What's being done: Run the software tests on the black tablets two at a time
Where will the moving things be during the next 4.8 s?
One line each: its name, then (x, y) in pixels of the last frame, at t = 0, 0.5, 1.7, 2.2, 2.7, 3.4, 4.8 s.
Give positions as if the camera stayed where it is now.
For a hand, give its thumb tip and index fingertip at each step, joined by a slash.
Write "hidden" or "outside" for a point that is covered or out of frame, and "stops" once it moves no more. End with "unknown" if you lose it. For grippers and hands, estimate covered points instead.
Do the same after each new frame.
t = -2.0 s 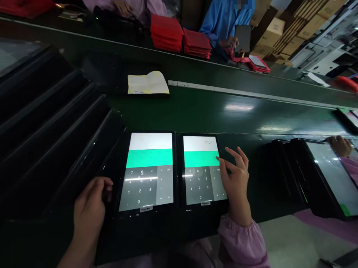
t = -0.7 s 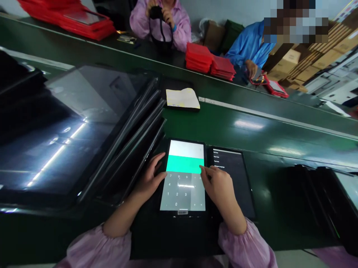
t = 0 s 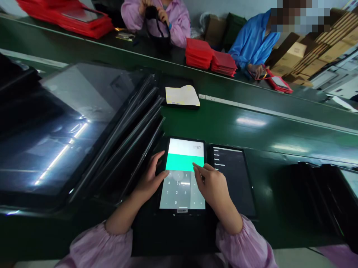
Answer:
left hand: (167, 168)/(164, 152) (164, 166)/(164, 151) (171, 141)/(172, 136) (169, 148)/(170, 142) (167, 147)/(169, 142) (167, 147)/(169, 141) (165, 175)/(159, 146)
right hand: (197, 166)/(193, 170) (209, 164)/(204, 170) (227, 176)/(221, 188) (207, 183)/(207, 195) (207, 182)/(206, 193) (204, 171)/(200, 180) (199, 170)/(195, 179)

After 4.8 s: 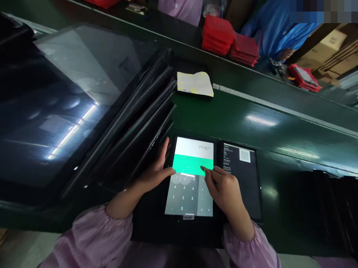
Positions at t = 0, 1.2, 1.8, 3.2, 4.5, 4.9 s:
left hand: (172, 167)/(167, 137) (180, 144)/(178, 131) (182, 149)/(178, 132) (176, 148)/(177, 132) (178, 142)/(181, 132) (182, 142)/(181, 132)
right hand: (209, 168)/(202, 175) (273, 160)/(264, 161) (269, 160)/(260, 161) (267, 160)/(259, 164) (248, 165)/(242, 156) (259, 165)/(248, 159)

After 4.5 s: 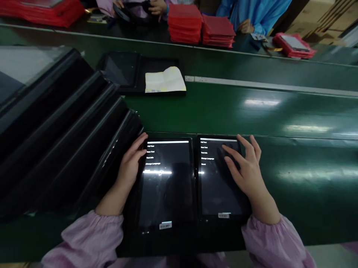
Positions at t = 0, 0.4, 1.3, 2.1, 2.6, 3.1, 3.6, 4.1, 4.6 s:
black tablet: (167, 183) (167, 183) (167, 183) (190, 181) (265, 171) (275, 166) stops
black tablet: (222, 177) (222, 177) (222, 177) (239, 174) (259, 173) (286, 172) (323, 171) stops
black tablet: (22, 78) (22, 78) (22, 78) (22, 78) (22, 78) (22, 78) (18, 108) (104, 118) (184, 215)
black tablet: hidden hidden hidden hidden hidden hidden outside hidden (127, 228)
left hand: (146, 147)/(149, 135) (150, 146)/(150, 135) (151, 159)/(147, 135) (159, 186)/(162, 170) (261, 173)/(230, 156) outside outside unknown
right hand: (226, 156)/(221, 147) (236, 155)/(226, 150) (241, 153)/(229, 148) (262, 163)/(252, 169) unknown

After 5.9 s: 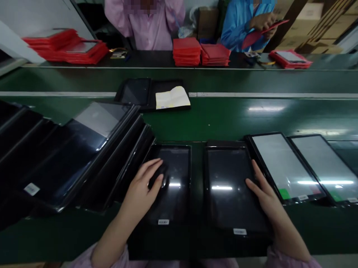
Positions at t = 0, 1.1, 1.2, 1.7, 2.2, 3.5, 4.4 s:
black tablet: (233, 190) (226, 187) (217, 183) stops
left hand: (161, 171)/(164, 160) (181, 147)/(182, 141) (165, 152)/(167, 146) (146, 186)/(146, 171) (155, 182)/(149, 165) (150, 170)/(145, 158) (164, 190)/(145, 169)
right hand: (246, 176)/(249, 160) (236, 166)/(242, 157) (241, 165)/(246, 155) (236, 156)/(238, 145) (234, 155)/(232, 145) (221, 214)/(242, 182) (234, 204)/(225, 194)

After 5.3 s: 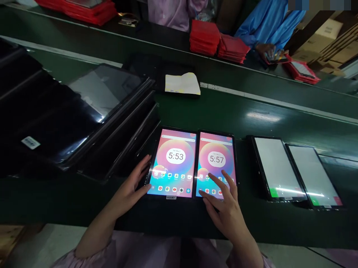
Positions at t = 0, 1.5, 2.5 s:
left hand: (152, 178)/(148, 154) (151, 163)/(149, 153) (154, 158)/(153, 156)
right hand: (208, 196)/(198, 192) (236, 162)/(227, 161) (232, 161)/(223, 159)

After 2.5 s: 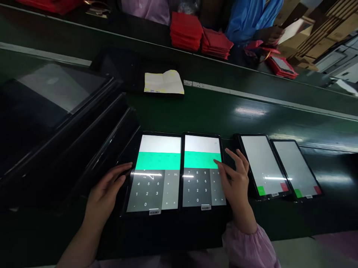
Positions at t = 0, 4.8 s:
left hand: (130, 170)/(130, 167) (90, 188)/(102, 177)
right hand: (218, 164)/(210, 162) (220, 153)/(216, 146)

